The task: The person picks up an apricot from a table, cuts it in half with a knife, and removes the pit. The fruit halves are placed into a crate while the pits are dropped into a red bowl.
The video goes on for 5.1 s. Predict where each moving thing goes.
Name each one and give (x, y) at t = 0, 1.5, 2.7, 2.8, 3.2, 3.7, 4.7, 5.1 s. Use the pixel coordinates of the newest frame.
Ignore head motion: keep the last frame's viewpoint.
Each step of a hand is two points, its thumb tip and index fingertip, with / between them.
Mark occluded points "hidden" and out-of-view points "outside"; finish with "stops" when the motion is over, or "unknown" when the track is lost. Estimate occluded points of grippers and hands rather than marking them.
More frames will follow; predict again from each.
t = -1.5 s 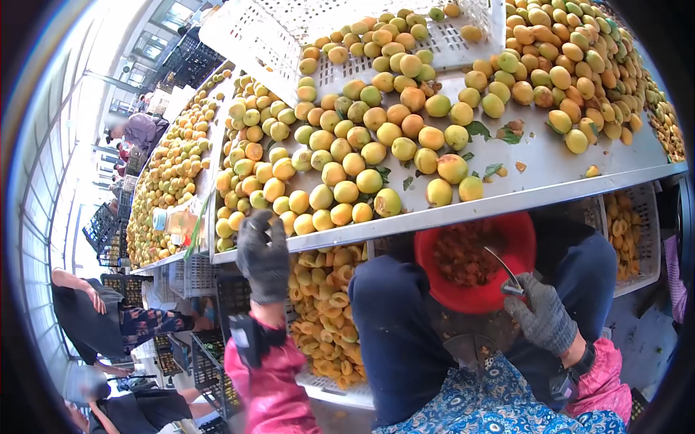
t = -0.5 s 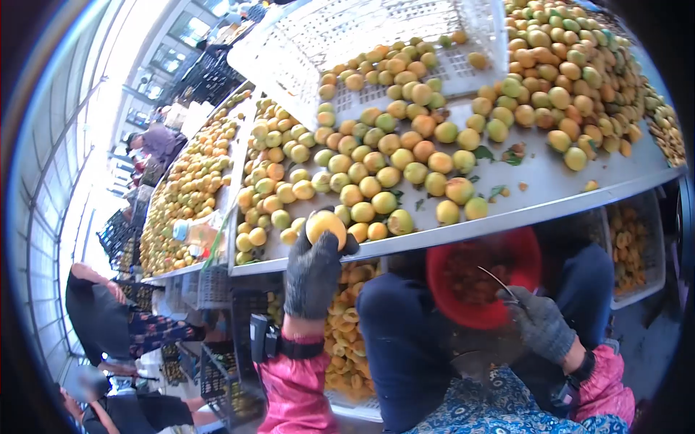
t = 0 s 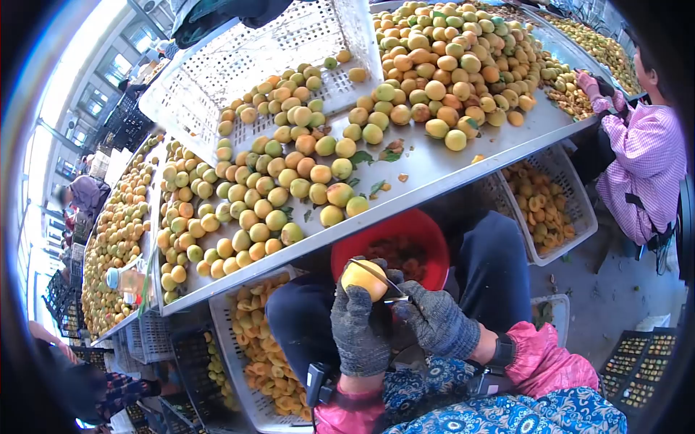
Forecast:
curved knife: (391, 285) (427, 286) (407, 305) (410, 303) (441, 294) (417, 331) (408, 302) (417, 286)
yellow apricot: (364, 280) (413, 280) (403, 297) (403, 295) (390, 302) (405, 319) (400, 302) (402, 292)
left hand: (352, 291)/(366, 264) (408, 303)/(392, 274) (414, 301)/(398, 281) (414, 300)/(398, 280) (395, 303)/(389, 286) (381, 298)/(406, 306) (381, 291)/(396, 293) (378, 282)/(398, 288)
right hand: (396, 310)/(391, 279) (427, 311)/(431, 292) (420, 325)/(414, 272) (421, 323)/(416, 272) (431, 330)/(427, 287) (403, 341)/(398, 305) (399, 316)/(401, 292) (401, 298)/(403, 282)

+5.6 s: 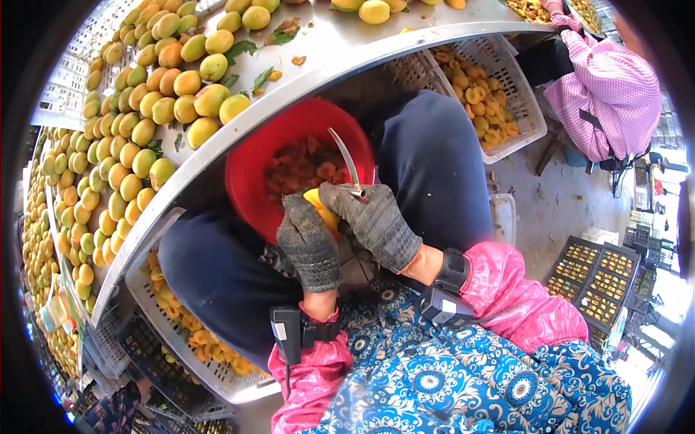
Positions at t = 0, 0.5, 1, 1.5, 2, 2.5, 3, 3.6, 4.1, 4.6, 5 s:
curved knife: (352, 174) (333, 210) (354, 176) (381, 175) (356, 202) (332, 230) (321, 281) (335, 243) (256, 173) (226, 159) (205, 150)
yellow apricot: (320, 206) (320, 223) (328, 207) (348, 203) (324, 250) (327, 293) (314, 266) (303, 272) (147, 310) hidden hidden
apricot half: hidden hidden hidden (305, 265) (191, 364) hidden hidden hidden hidden hidden hidden
left hand: (302, 200)/(303, 199) (289, 214)/(317, 221) (309, 201)/(316, 193) (293, 251)/(304, 218) (142, 376)/(145, 349) (284, 275)/(320, 236) (281, 266)/(311, 233) (256, 261)/(297, 239) (130, 323)/(125, 310) (83, 223)/(72, 212) (91, 203)/(82, 191)
right hand: (325, 200)/(319, 195) (320, 238)/(316, 211) (331, 190)/(328, 210) (378, 168)/(359, 218) (345, 227)/(334, 261) (326, 286)/(316, 268) (318, 294)/(311, 255) (318, 270)/(315, 239) (296, 246)/(276, 208) (253, 223)/(253, 209) (254, 158)/(252, 149)

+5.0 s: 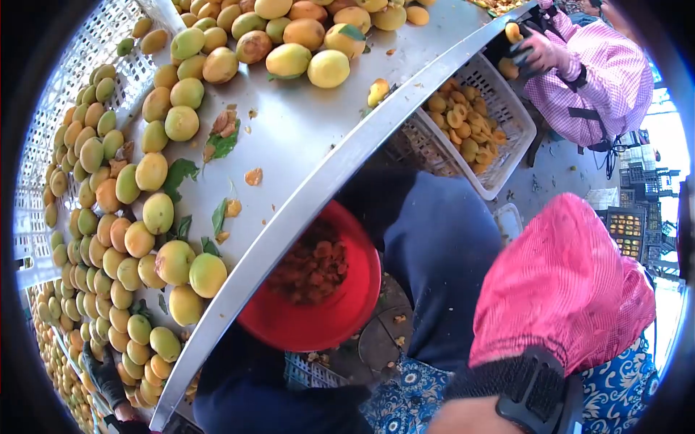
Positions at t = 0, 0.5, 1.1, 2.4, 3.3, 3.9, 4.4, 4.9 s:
curved knife: (227, 427) (192, 419) (352, 399) (367, 387) (365, 397) (365, 377) (380, 380) (374, 408)
yellow apricot: hidden (108, 392) (312, 406) (345, 402) (347, 396) (350, 377) (363, 397) (362, 396)
left hand: (101, 346)/(87, 335) (101, 416)/(104, 378) outside/(304, 382) (379, 410)/(294, 376) (359, 400)/(330, 376) (366, 377)/(343, 363) (354, 399)/(346, 376) (353, 397)/(336, 375)
right hand: (275, 406)/(260, 378) outside/(215, 433) (367, 424)/(340, 378) (390, 401)/(377, 372) (383, 401)/(354, 367) (383, 380)/(346, 350) (390, 415)/(362, 380) (378, 422)/(352, 393)

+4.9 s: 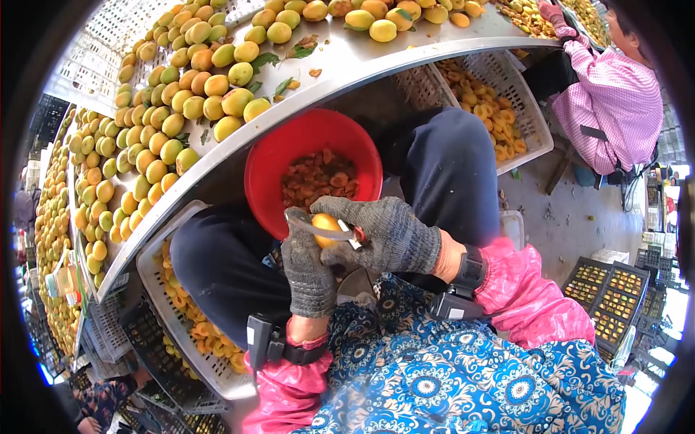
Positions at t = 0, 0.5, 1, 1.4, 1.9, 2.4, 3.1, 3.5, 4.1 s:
curved knife: (331, 233) (317, 197) (331, 177) (356, 153) (360, 160) (369, 159) (333, 191) (360, 173) (345, 190)
yellow apricot: (326, 229) (312, 205) (314, 190) (302, 203) (294, 229) (298, 261) (321, 266) (323, 273) (333, 288)
apricot half: hidden hidden hidden (326, 175) (332, 189) (338, 188) (335, 237) (328, 239) (340, 254)
left hand: (318, 225)/(312, 221) (286, 206)/(303, 209) (294, 192)/(305, 200) (279, 193)/(301, 181) (248, 211)/(299, 201) (250, 243)/(301, 223) (323, 239)/(328, 212) (314, 248)/(330, 227) (311, 255)/(344, 249)
right hand: (329, 255)/(320, 205) (306, 221)/(315, 187) (308, 198)/(315, 188) (340, 152)/(331, 189) (347, 153)/(341, 200) (357, 152)/(339, 199) (309, 207)/(341, 239) (346, 226)/(327, 211) (338, 247)/(324, 238)

